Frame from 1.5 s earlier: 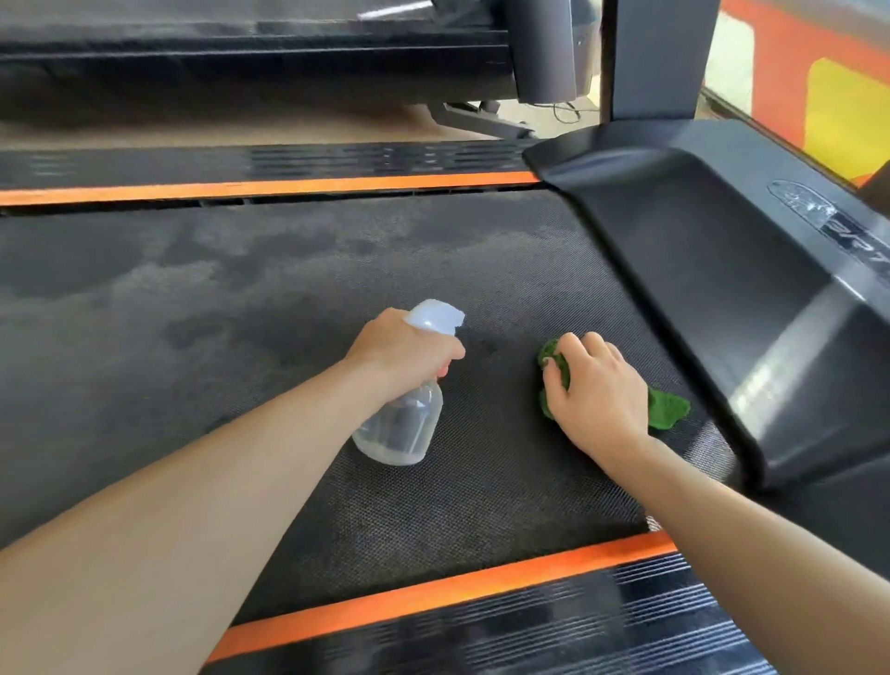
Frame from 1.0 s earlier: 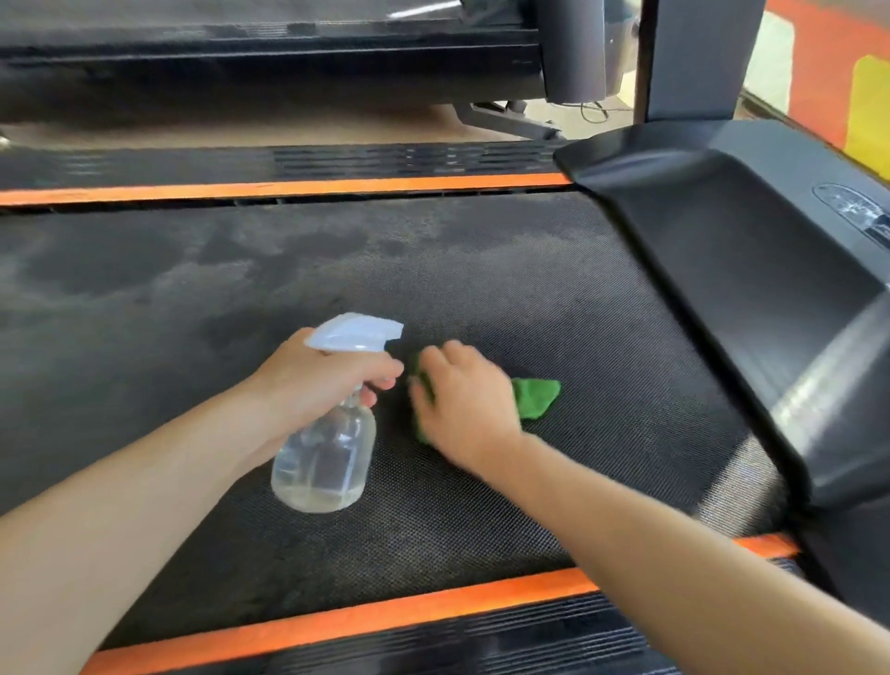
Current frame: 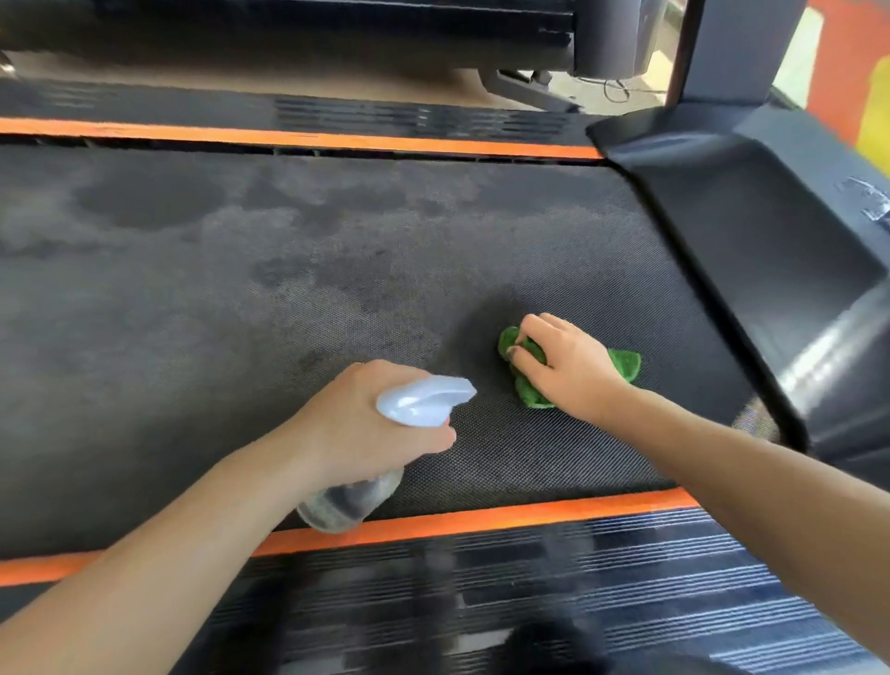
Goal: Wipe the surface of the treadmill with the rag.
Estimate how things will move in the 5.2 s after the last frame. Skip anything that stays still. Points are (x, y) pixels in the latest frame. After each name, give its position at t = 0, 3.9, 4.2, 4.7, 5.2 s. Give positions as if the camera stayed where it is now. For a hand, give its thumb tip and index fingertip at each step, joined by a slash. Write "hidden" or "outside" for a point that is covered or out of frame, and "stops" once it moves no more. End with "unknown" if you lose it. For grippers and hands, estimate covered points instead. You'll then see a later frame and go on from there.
clear spray bottle with white nozzle: (378, 462) (352, 437) (328, 440) (213, 472) (241, 429)
green rag: (559, 369) (698, 486) (523, 507) (573, 499) (566, 500)
left hand: (458, 427)/(424, 428) (408, 406)/(399, 410) (379, 412)/(364, 412) (293, 442)/(260, 439) (299, 362)/(283, 371)
right hand: (512, 349)/(527, 351) (665, 450)/(683, 470) (479, 470)/(486, 484) (542, 461)/(554, 482) (532, 463)/(551, 487)

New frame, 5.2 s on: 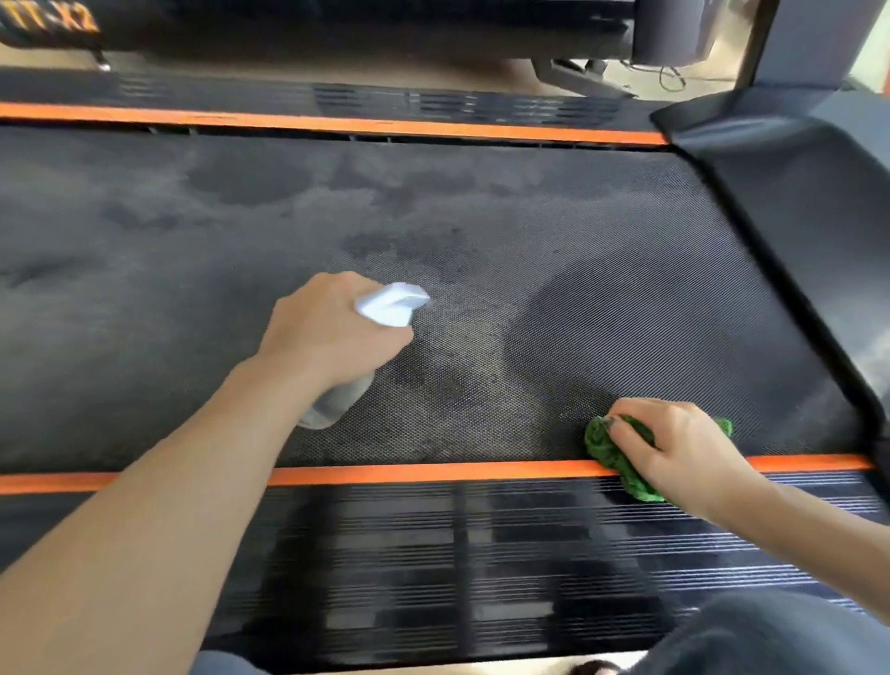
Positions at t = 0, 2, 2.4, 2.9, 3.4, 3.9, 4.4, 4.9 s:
clear spray bottle with white nozzle: (355, 373) (276, 403) (286, 401) (335, 394) (359, 379) (251, 382) (245, 357) (213, 378)
green rag: (644, 452) (531, 362) (462, 407) (525, 403) (563, 351) (513, 383) (434, 340) (401, 355)
left hand: (405, 317)/(389, 325) (359, 384)/(331, 373) (367, 386)/(358, 384) (398, 364)/(363, 358) (414, 330)/(396, 330) (311, 338)/(300, 349) (279, 305)/(260, 314) (264, 330)/(245, 339)
right hand: (612, 418)/(628, 442) (488, 352)/(500, 363) (418, 418)/(432, 424) (482, 400)/(499, 413) (534, 325)/(538, 338) (471, 360)/(484, 375) (383, 314)/(397, 326) (341, 347)/(359, 358)

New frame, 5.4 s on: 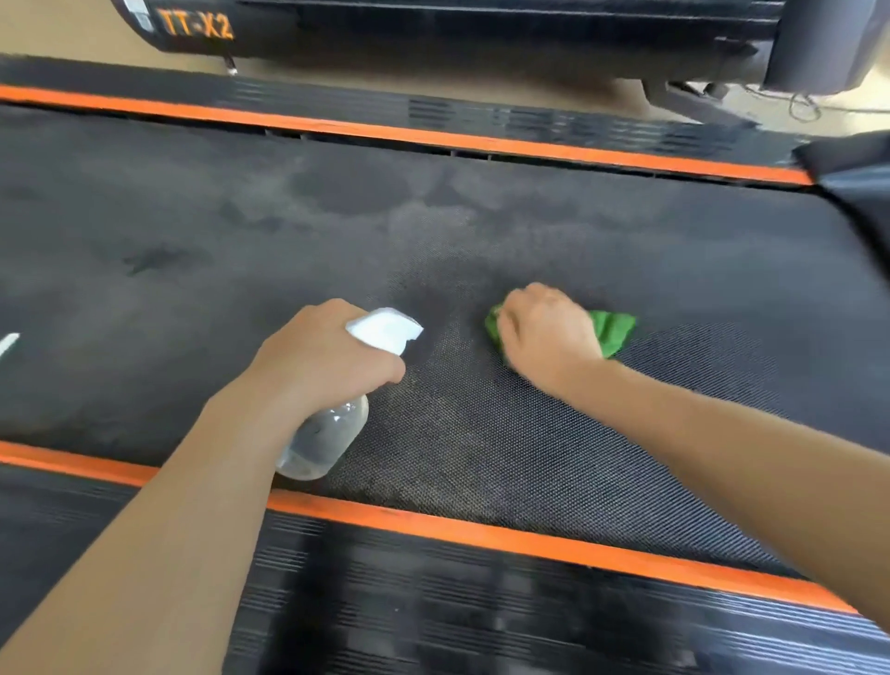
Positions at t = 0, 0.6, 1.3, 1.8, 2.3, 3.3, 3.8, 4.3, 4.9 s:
clear spray bottle with white nozzle: (339, 405) (414, 416) (407, 409) (354, 451) (264, 485) hidden hidden (279, 419) (257, 413)
green rag: (556, 331) (596, 335) (616, 396) (663, 351) (673, 385) (461, 462) (544, 507) (566, 529) (421, 514)
left hand: (401, 370)/(378, 374) (466, 376)/(452, 373) (476, 378)/(460, 365) (449, 422)/(442, 404) (371, 460)/(331, 453) unknown
right hand: (501, 311)/(514, 324) (549, 313)/(561, 328) (564, 372)/(578, 386) (619, 313)/(628, 323) (626, 345)/(635, 357) (381, 459)/(406, 469) (484, 464)/(507, 495) (530, 482)/(559, 509) (400, 454)/(419, 490)

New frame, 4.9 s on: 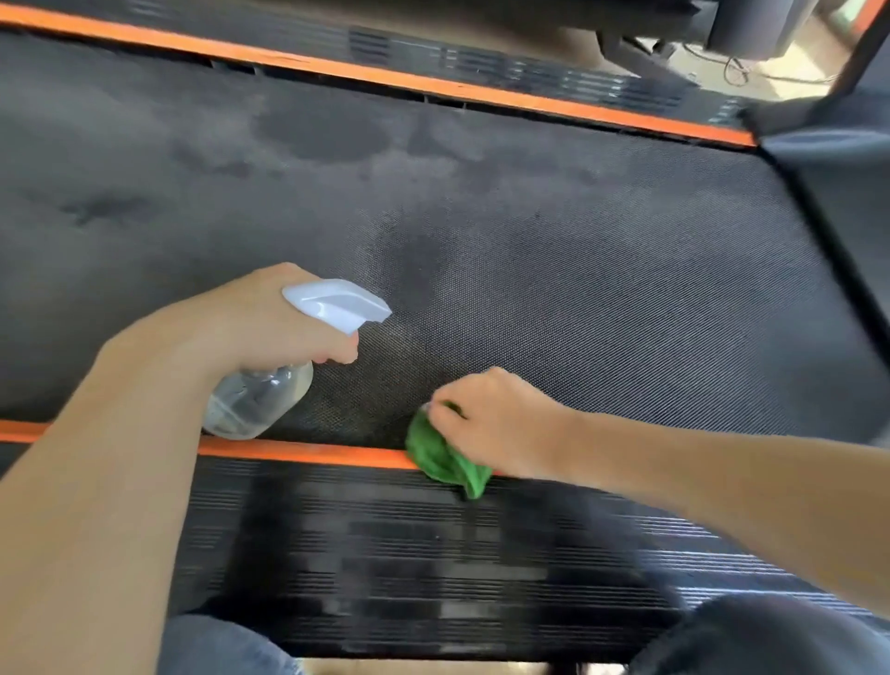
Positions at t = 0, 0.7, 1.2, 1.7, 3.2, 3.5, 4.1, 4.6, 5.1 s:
clear spray bottle with white nozzle: (281, 367) (278, 369) (272, 365) (282, 367) (281, 354) (231, 377) (202, 371) (244, 358) (267, 361)
green rag: (449, 452) (400, 463) (404, 441) (543, 435) (492, 308) (509, 341) (397, 357) (431, 364) (456, 271)
left hand: (357, 346)/(349, 346) (356, 346)/(350, 346) (344, 341)/(319, 337) (351, 338)/(330, 332) (336, 308)/(314, 313) (299, 334)/(279, 340) (266, 317)/(237, 322) (300, 306)/(287, 309) (319, 305)/(319, 302)
right hand: (423, 400)/(444, 431) (381, 406)/(404, 435) (354, 408)/(376, 430) (501, 419)/(530, 443) (448, 287)/(465, 299) (470, 325)/(486, 338) (326, 346)/(351, 348) (374, 373)/(399, 378) (403, 250)/(422, 264)

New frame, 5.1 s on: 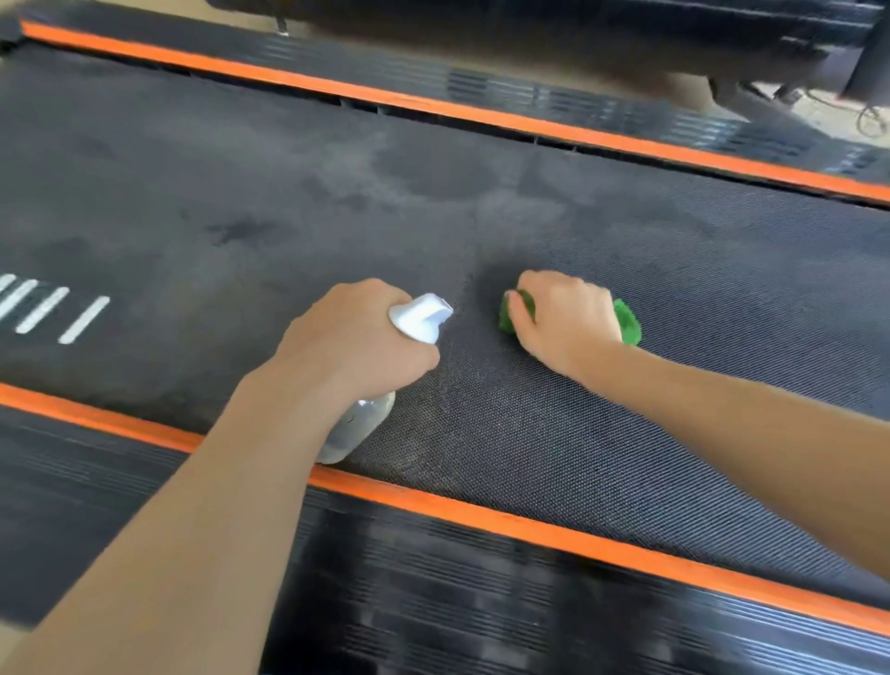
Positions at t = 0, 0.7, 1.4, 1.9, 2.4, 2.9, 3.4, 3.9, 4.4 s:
clear spray bottle with white nozzle: (374, 392) (395, 391) (341, 389) (315, 399) (280, 417) (284, 409) (297, 361) (269, 352) (262, 348)
green rag: (563, 317) (569, 322) (559, 287) (489, 314) (457, 411) (511, 345) (510, 347) (446, 295) (475, 254)
left hand: (434, 343)/(428, 338) (443, 338)/(418, 348) (387, 330)/(356, 343) (375, 343)/(352, 349) (350, 337)/(308, 348) (355, 334)/(320, 358) (346, 287)/(321, 318) (333, 282)/(307, 302) (335, 283)/(297, 299)
right hand: (510, 290)/(527, 306) (512, 297)/(529, 313) (524, 230)/(535, 245) (440, 285)/(464, 294) (381, 437)/(408, 436) (455, 330)/(475, 345) (463, 328)/(477, 344) (368, 276)/(390, 292) (433, 216)/(450, 236)

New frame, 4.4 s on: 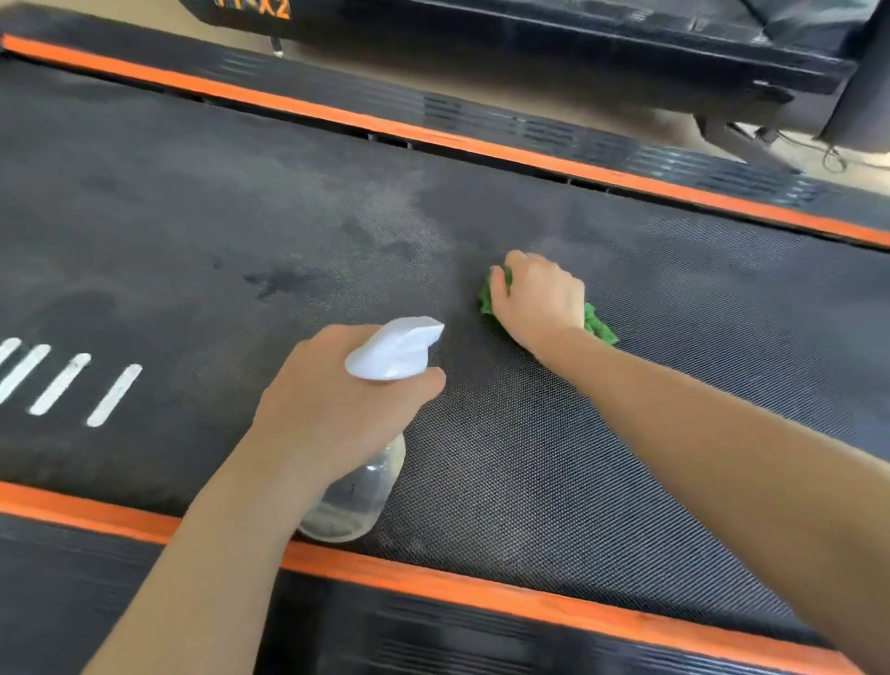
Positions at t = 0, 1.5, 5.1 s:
clear spray bottle with white nozzle: (366, 444) (299, 476) hidden
green rag: (542, 309) (535, 508) (632, 570)
left hand: (440, 364)/(404, 385) (388, 402)/(372, 403) unknown
right hand: (498, 268)/(514, 289) (463, 516)/(496, 527) (544, 556)/(566, 568)

